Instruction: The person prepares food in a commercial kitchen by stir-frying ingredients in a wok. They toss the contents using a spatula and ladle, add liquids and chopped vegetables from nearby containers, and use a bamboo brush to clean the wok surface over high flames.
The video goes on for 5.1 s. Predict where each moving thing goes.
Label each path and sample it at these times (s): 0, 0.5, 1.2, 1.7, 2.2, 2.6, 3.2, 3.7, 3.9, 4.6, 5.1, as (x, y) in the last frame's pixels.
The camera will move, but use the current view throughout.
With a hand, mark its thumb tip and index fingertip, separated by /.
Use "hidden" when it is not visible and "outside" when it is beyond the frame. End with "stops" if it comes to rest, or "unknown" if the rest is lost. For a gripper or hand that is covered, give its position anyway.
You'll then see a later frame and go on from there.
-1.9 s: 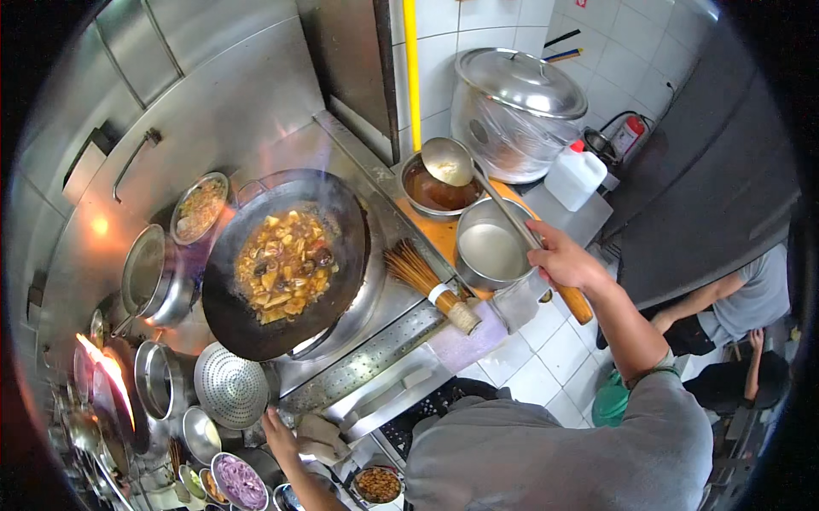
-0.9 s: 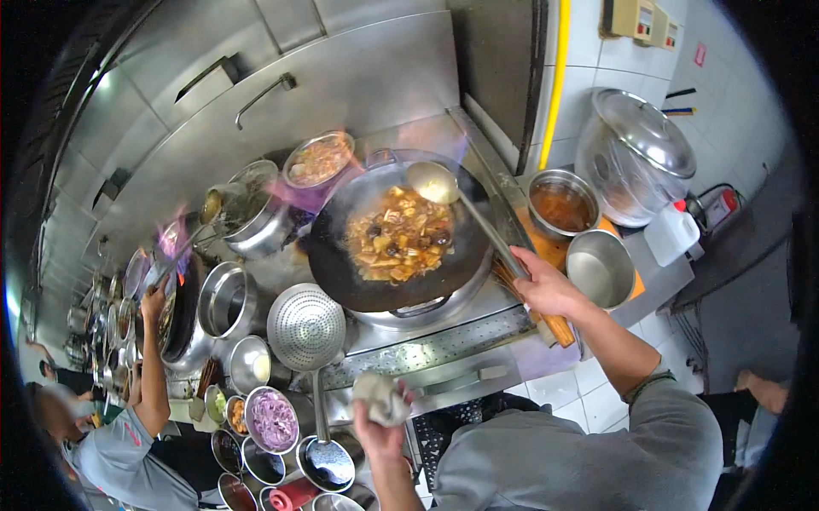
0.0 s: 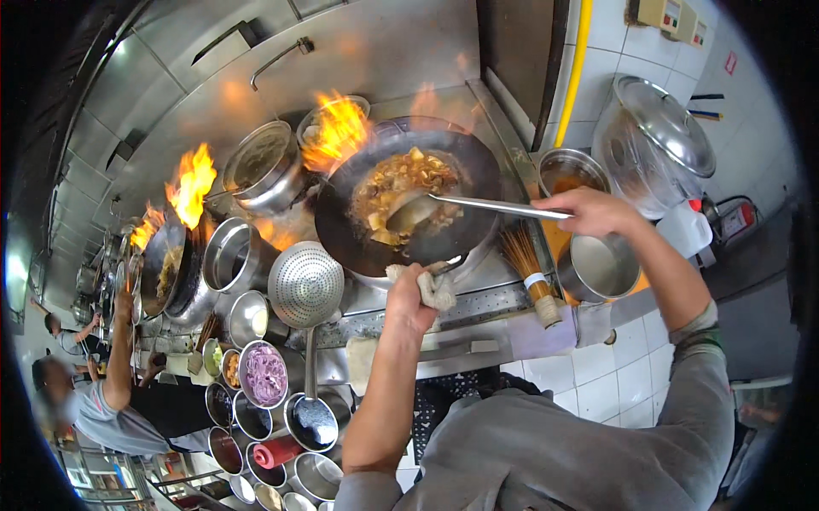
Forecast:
black two-handled wok: (408, 202) (409, 199) (416, 209) (396, 190) (330, 352) outside outside outside outside outside outside
steel ladle with wooden handle: (484, 204) (477, 208) (514, 207) (497, 169) (408, 393) (344, 509) outside outside outside outside outside
off-white cloth rag: (431, 286) (425, 290) (429, 326) (450, 302) (405, 460) outside outside outside outside outside outside
left hand: (420, 268)/(436, 264) (415, 269)/(427, 262) (418, 311)/(430, 302) (449, 289)/(438, 274) (388, 465)/(389, 448) outside outside outside outside outside outside
right hand: (563, 222)/(534, 203) (567, 228)/(533, 206) (580, 274)/(560, 231) (518, 204)/(509, 195) (460, 394)/(430, 380) (390, 495)/(362, 494) outside outside outside outside outside

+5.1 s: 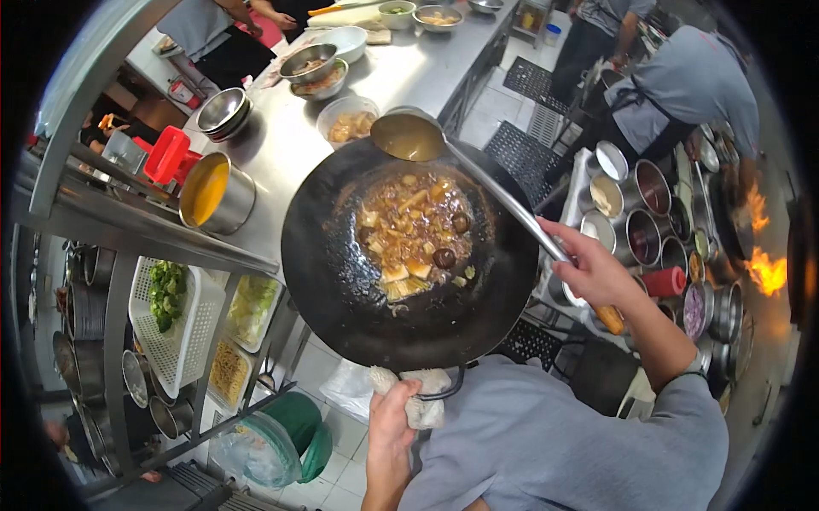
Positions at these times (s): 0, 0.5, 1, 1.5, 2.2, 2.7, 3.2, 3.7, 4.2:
black two-handled wok: (411, 253) (421, 246) (420, 236) (420, 254) (412, 254) (413, 242) (432, 233) (423, 244) (421, 252)
steel ladle with wooden handle: (499, 195) (545, 252) (490, 283) (434, 162) (417, 149) (504, 272) (484, 319) (477, 253) (403, 162)
off-white cloth rag: (418, 395) (424, 383) (403, 369) (410, 385) (404, 391) (394, 373) (426, 350) (397, 372) (403, 384)
left hand: (412, 383)/(418, 372) (424, 374)/(427, 360) (403, 356)/(407, 341) (409, 372)/(418, 362) (405, 379)/(409, 364) (392, 358)/(401, 351) (428, 339)/(427, 323) (393, 358)/(403, 350) (402, 370)/(410, 363)
right hand: (556, 268)/(540, 222) (584, 328)/(577, 283) (551, 338)/(527, 311) (486, 192)/(466, 173) (466, 224)/(457, 179) (554, 360)/(546, 308) (531, 377)/(514, 346) (522, 315)/(505, 280) (431, 221)/(427, 183)

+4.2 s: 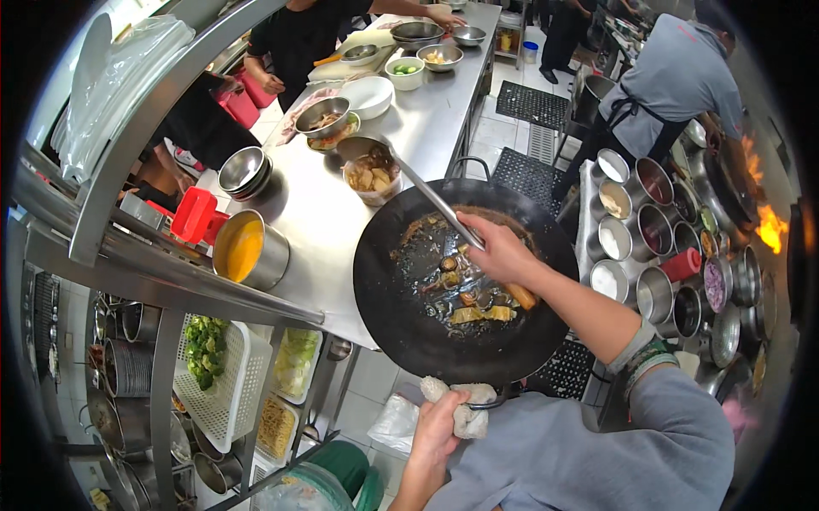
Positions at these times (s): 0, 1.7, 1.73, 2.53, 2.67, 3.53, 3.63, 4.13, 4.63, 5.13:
black two-handled wok: (465, 281) (459, 245) (459, 242) (482, 268) (485, 271) (639, 241) (696, 276) (729, 423) (722, 424) (726, 413)
steel ladle with wooden handle: (435, 201) (569, 298) (574, 295) (447, 192) (434, 193) (729, 298) (771, 346) hidden hidden (773, 331)
off-white cloth rag: (466, 405) (461, 369) (464, 369) (466, 387) (470, 392) (517, 383) (567, 384) (711, 424) (698, 426) (670, 368)
left hand: (464, 392)/(469, 385) (463, 357)/(453, 335) (467, 356)/(455, 335) (465, 374)/(471, 367) (469, 380)/(475, 375) (534, 376)/(531, 367) (590, 380)/(587, 371) (721, 420)/(719, 426) (714, 418)/(704, 422) (671, 383)/(673, 361)
right hand: (469, 251)/(459, 217) (605, 362)/(594, 326) (605, 361)/(596, 325) (493, 247)/(476, 216) (476, 244)/(462, 209) (697, 419)/(707, 360) (722, 445)/(739, 393) (702, 500)/(709, 490) (761, 403)/(766, 398) (760, 345)/(760, 344)

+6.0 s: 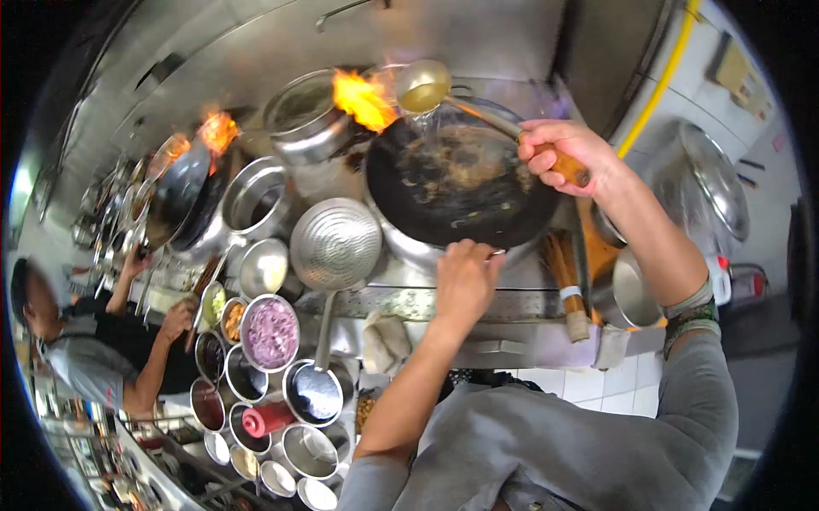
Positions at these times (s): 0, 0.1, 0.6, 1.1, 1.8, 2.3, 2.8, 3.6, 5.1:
steel ladle with wooden handle: (486, 119) (516, 129) (459, 88) (352, 106) (407, 87) (536, 124) (546, 134) (409, 105) (439, 207)
small steel mixing bowl: (264, 268) (264, 268) (264, 268) (264, 268) (264, 272) (190, 410) outside hidden hidden
left hand: (500, 261)/(490, 255) (499, 260)/(491, 259) (329, 260)/(321, 253) (241, 284)/(238, 287) (241, 283)/(241, 285) (208, 412)/(210, 411) outside outside (457, 196)/(462, 204)
right hand: (528, 135)/(526, 134) (563, 156)/(551, 140) (518, 148)/(502, 112) (351, 128)/(352, 124) (429, 77)/(426, 83) (566, 163)/(563, 166) (528, 231)/(525, 220) (433, 183)/(429, 147) (558, 329)/(579, 309)

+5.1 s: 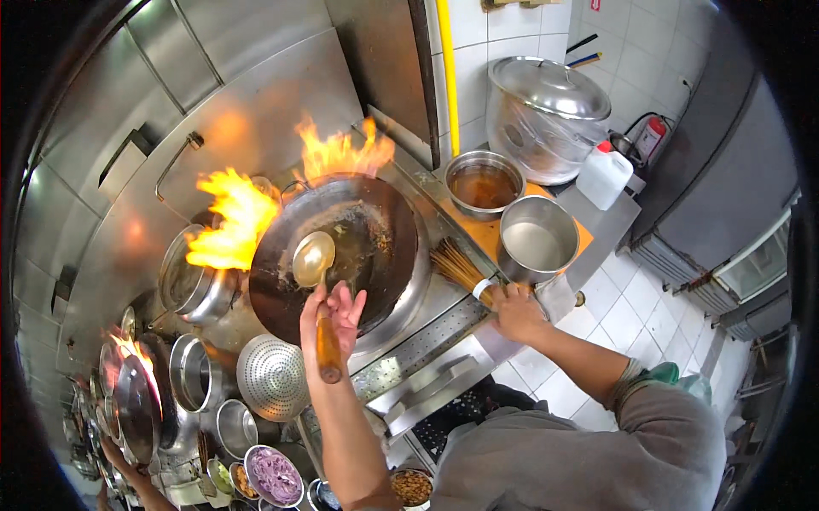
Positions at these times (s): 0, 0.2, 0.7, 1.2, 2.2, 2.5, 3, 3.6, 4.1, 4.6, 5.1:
steel ladle with wooden handle: (321, 300) (332, 295) (283, 317) (277, 297) (492, 197) (495, 205) (403, 179) stops
off-white cloth rag: (376, 425) (376, 425) (376, 425) (376, 425) (376, 425) (376, 425) (376, 425) (368, 423) (362, 422) (368, 422) (361, 435)
bamboo wok brush: (471, 278) (476, 279) (347, 252) (351, 231) (461, 72) (376, 237) (324, 240) (328, 239) (353, 199) (357, 198) (392, 223)
left hand: (317, 291)/(324, 295) (307, 321)/(320, 325) (278, 331)/(267, 339) (272, 317)/(251, 315) (512, 242)/(506, 248) (534, 228)/(534, 238) (399, 318)/(371, 304) (380, 389)/(351, 379) (369, 423)/(338, 432) (374, 434)/(362, 437) (342, 442)/(348, 418)
right hand: (493, 321)/(500, 291) (503, 310)/(502, 291) (377, 254)/(370, 252) (387, 231)/(385, 227) (515, 106)/(497, 89) (409, 219)/(396, 207) (358, 221)/(355, 219) (332, 239)/(328, 233) (376, 213)/(375, 207) (363, 216)/(359, 212) (408, 213)/(408, 207)

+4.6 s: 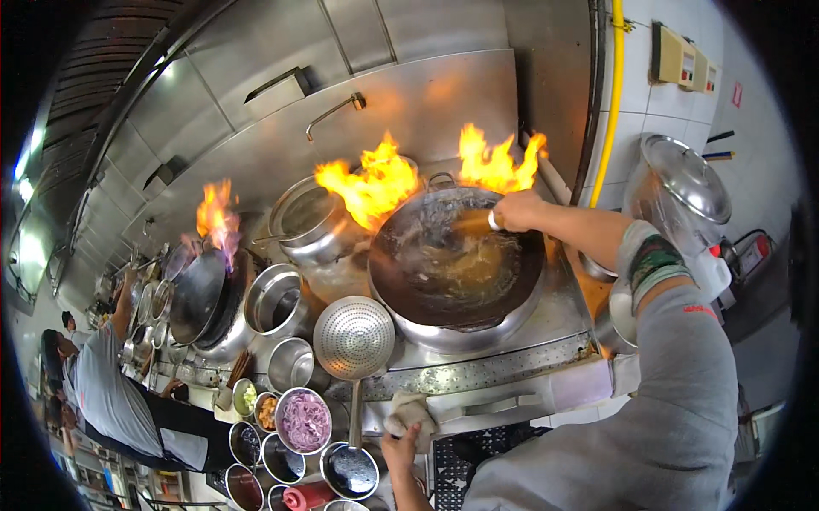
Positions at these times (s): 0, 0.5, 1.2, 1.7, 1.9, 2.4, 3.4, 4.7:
black two-handled wok: (456, 255) (456, 255) (440, 263) (433, 266) (444, 265) (445, 261) (402, 261) (288, 157)
off-white cloth rag: (411, 419) (407, 426) (455, 348) (457, 348) (464, 349) (463, 346) (402, 344) (308, 182)
bamboo wok brush: (484, 221) (510, 253) (435, 239) (501, 269) (465, 240) (433, 238) (552, 213) (582, 339)
left hand: (411, 432)/(398, 431) (388, 424)/(401, 406) (453, 326)/(463, 325) (449, 330)/(463, 328) (455, 327)/(471, 325) (451, 322)/(469, 324) (394, 325)/(406, 319) (319, 186)/(301, 190)
right hand: (484, 238)/(481, 234) (526, 249)/(527, 244) (471, 239)/(470, 234) (514, 263)/(512, 259) (497, 239)/(500, 239) (463, 245)/(460, 239) (602, 241)/(592, 218) (600, 374)/(608, 356)

